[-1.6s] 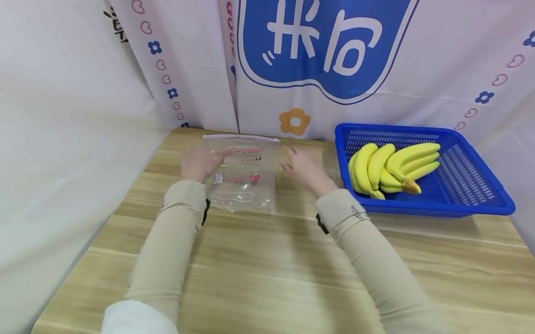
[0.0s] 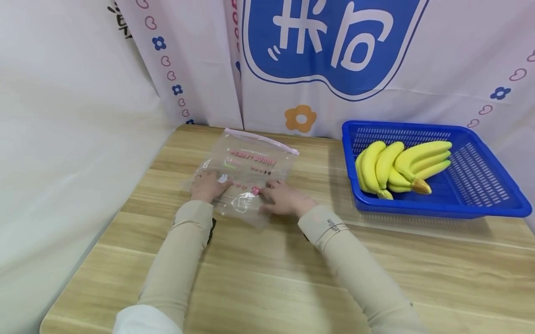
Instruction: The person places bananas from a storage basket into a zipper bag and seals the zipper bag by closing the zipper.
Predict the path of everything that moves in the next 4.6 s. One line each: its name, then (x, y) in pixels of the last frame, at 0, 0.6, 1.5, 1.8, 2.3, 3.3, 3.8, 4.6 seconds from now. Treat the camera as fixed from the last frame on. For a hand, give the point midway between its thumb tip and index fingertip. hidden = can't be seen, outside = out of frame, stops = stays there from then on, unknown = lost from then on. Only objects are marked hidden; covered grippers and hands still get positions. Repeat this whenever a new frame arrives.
left hand: (217, 177) (217, 177) (216, 172) (218, 174) (224, 175) (225, 172) (227, 174) (230, 172)
right hand: (252, 198) (257, 193) (258, 191) (259, 190) (261, 187) (264, 192) (262, 194) unknown

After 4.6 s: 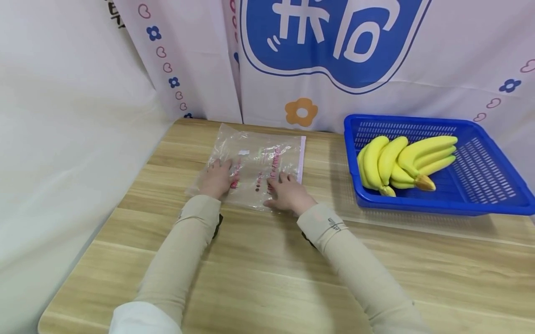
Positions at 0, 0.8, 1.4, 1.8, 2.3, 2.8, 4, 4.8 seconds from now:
clear plastic zipper bag: (252, 167) (252, 168) (249, 167) (248, 165) (245, 163) (239, 160) (263, 143) (276, 137)
left hand: (229, 168) (234, 169) (231, 169) (229, 168) (247, 155) (279, 150) (264, 130) (246, 113)

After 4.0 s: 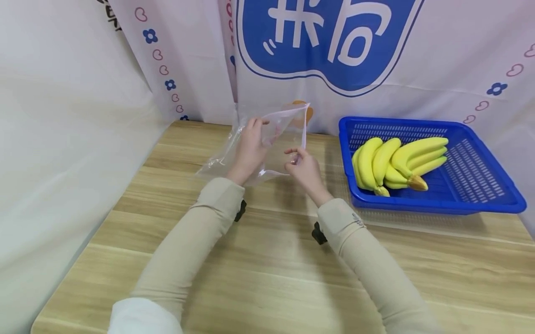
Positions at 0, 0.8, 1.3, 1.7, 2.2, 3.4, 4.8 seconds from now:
clear plastic zipper bag: (259, 145) (272, 138) (272, 141) (273, 140) (277, 139) (260, 140) (254, 140)
left hand: (260, 132) (243, 115) (247, 115) (261, 114) (264, 112) (242, 121) (235, 121)
right hand: (279, 159) (305, 140) (303, 139) (304, 143) (302, 142) (382, 162) (407, 158)

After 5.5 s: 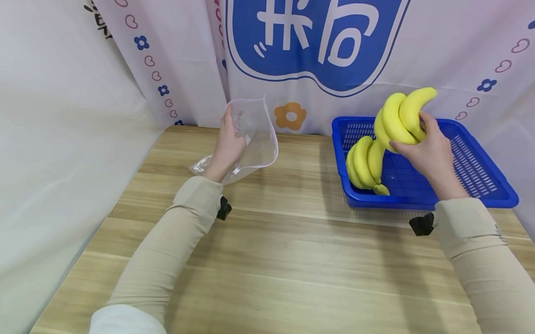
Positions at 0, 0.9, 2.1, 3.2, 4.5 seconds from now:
clear plastic zipper bag: (247, 143) (249, 143) (247, 149) (251, 150) (259, 158)
banana bunch with orange-brown stem: (403, 119) (339, 104) (291, 138) (296, 124) (290, 139)
left hand: (227, 122) (229, 122) (238, 122) (241, 125) (255, 123)
right hand: (397, 126) (340, 110) (297, 138) (311, 120) (303, 129)

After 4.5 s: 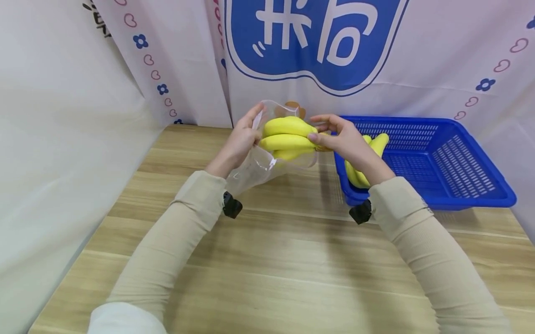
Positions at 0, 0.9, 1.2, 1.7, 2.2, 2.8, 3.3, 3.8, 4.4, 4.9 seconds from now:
clear plastic zipper bag: (257, 157) (259, 151) (257, 147) (258, 145) (259, 147) (259, 146) (258, 145) (263, 144) (274, 143) (261, 142)
banana bunch with orange-brown stem: (288, 138) (278, 129) (272, 129) (268, 132) (263, 139) (259, 147) (259, 149) (264, 150) (271, 147) (261, 147)
left hand: (254, 122) (251, 111) (250, 107) stops
right hand: (302, 129) (298, 119) (298, 120) (292, 119) (288, 122) (278, 129) (274, 135) (279, 138) (308, 125) (346, 137)

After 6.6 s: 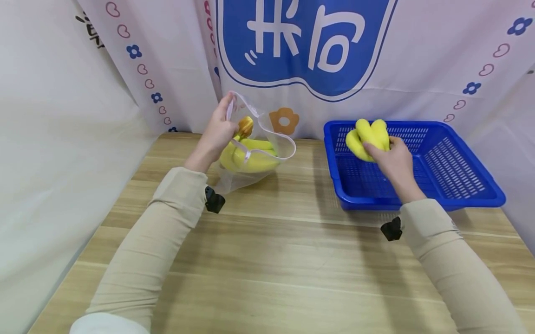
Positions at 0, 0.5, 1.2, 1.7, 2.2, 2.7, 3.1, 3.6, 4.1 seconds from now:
clear plastic zipper bag: (250, 148) (250, 148) (251, 148) (250, 150) (251, 151) (258, 152) (263, 154) stops
banana bunch with orange-brown stem: (249, 151) (249, 152) (250, 153) (248, 155) (242, 156) (253, 158) stops
banana bunch with yellow stem: (368, 140) (362, 114) (313, 114) (291, 124) (286, 138) (295, 142) (291, 149) (289, 147) (281, 139)
right hand: (369, 139) (369, 116) (337, 113) (321, 119) (308, 131) (302, 134) (297, 139) (292, 138) (289, 132)

